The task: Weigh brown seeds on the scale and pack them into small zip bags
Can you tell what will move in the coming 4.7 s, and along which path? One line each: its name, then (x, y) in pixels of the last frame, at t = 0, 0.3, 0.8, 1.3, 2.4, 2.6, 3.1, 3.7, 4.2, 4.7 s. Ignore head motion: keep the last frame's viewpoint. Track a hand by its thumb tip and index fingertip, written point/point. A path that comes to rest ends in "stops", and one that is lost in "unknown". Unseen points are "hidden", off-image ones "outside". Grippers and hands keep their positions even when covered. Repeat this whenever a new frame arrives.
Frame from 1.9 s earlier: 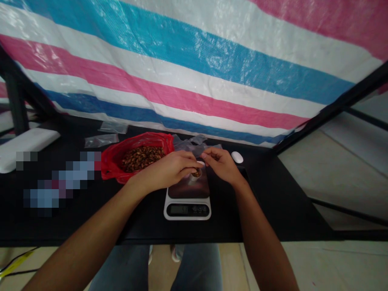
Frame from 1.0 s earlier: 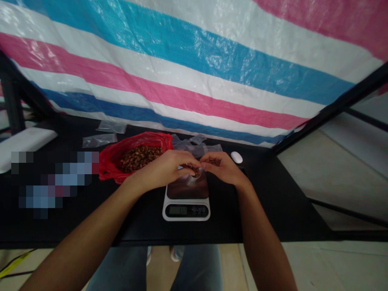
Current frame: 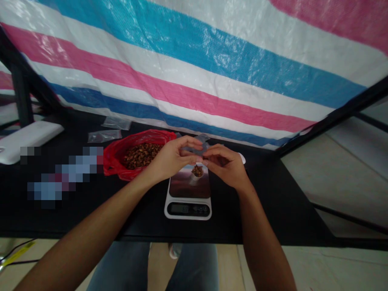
small clear zip bag: (217, 149) (217, 149) (217, 149) (217, 149) (214, 156) (217, 154) (219, 151) (219, 142) (206, 146) (175, 162)
left hand: (204, 161)/(201, 145) (206, 163)/(202, 147) (177, 150)/(182, 153) (183, 155)/(184, 159) (196, 151)/(205, 152) (200, 143)/(210, 142) (204, 158)/(208, 148) (219, 144)/(220, 130) (208, 155)/(207, 142) (181, 171)/(185, 155)
right hand: (201, 161)/(202, 159) (202, 163)/(202, 163) (202, 175)/(201, 174) (201, 178)/(202, 175) (216, 148)/(215, 152) (224, 142)/(221, 144) (228, 151)/(227, 143) (224, 145)/(226, 143) (202, 152)/(210, 149) (204, 179)/(200, 162)

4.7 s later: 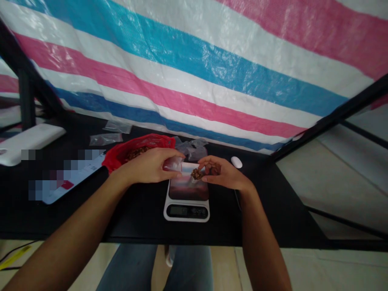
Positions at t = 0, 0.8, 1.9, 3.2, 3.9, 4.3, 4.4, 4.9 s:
small clear plastic cup: (196, 175) (195, 169) (195, 165) (191, 163) (190, 174) stops
small clear zip bag: (175, 164) (181, 169) (185, 167) (184, 160) (213, 154) stops
left hand: (181, 173)/(184, 158) (189, 180)/(192, 166) (195, 178)/(199, 161) (194, 167)/(186, 154) (156, 163)/(161, 156) (155, 161)/(161, 160) (154, 162)/(162, 158) (161, 156)/(164, 158)
right hand: (203, 181)/(199, 165) (194, 176)/(191, 166) (191, 171)/(190, 153) (193, 170)/(190, 160) (221, 157)/(217, 157) (219, 157)/(217, 158) (218, 154)/(216, 156) (214, 152)/(212, 156)

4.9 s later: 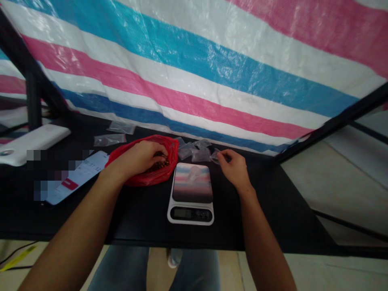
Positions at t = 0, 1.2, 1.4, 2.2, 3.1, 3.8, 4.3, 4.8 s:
left hand: (164, 157)/(167, 160) (193, 167)/(194, 176) (193, 168)/(195, 176) (195, 170)/(202, 179) (201, 169)/(210, 170) (146, 168)/(153, 163) (159, 161)/(166, 163) (162, 161)/(167, 164)
right hand: (218, 153)/(216, 157) (214, 154)/(214, 161) (215, 154)/(213, 161) (216, 154)/(213, 155) (214, 155)/(211, 153) (212, 156)/(210, 156) stops

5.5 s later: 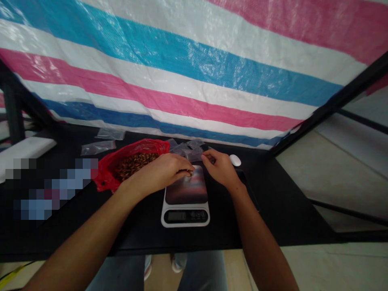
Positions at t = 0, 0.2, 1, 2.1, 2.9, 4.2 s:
left hand: (191, 173)/(194, 176) (191, 174)/(195, 176) (196, 176)/(203, 171) (165, 159)/(169, 161) (152, 166)/(159, 168) (193, 172)/(198, 174)
right hand: (203, 156)/(200, 159) (203, 157)/(200, 159) (201, 158)/(198, 161) (193, 166)/(191, 168) (194, 162)/(191, 165) (197, 160)/(195, 164)

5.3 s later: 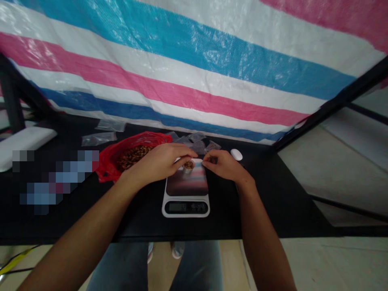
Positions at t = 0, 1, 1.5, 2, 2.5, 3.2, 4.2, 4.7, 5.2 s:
left hand: (190, 158)/(196, 160) (181, 163)/(183, 165) (186, 158)/(188, 162) (181, 156)/(184, 160) (144, 169)/(149, 160) (149, 156)/(154, 157) (192, 160)/(197, 164) stops
right hand: (203, 162)/(203, 164) (196, 156)/(194, 158) (197, 155)/(195, 157) (198, 155)/(195, 157) (197, 155)/(195, 157) (197, 155)/(194, 157) (197, 156)/(194, 159) (194, 162)/(194, 163) (198, 175)/(199, 175)

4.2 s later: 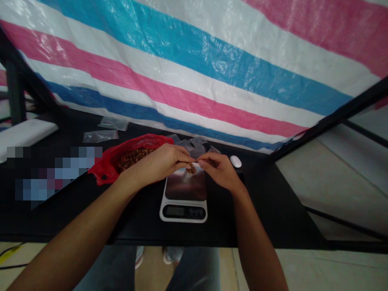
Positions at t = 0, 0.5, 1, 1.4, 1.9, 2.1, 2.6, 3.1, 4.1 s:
left hand: (194, 165)/(198, 168) (194, 167)/(198, 169) (191, 166)/(199, 166) (182, 164)/(199, 165) (191, 162)/(200, 160) (193, 166)/(206, 164) (192, 162)/(204, 159) (173, 169)/(178, 171) (167, 164)/(171, 169)
right hand: (198, 161)/(195, 163) (196, 167)/(194, 167) (198, 180)/(199, 180) (200, 183)/(199, 186) (200, 178)/(200, 177) (198, 171)/(196, 168) (198, 168)/(195, 167) (200, 162)/(198, 165) (200, 162)/(198, 166)

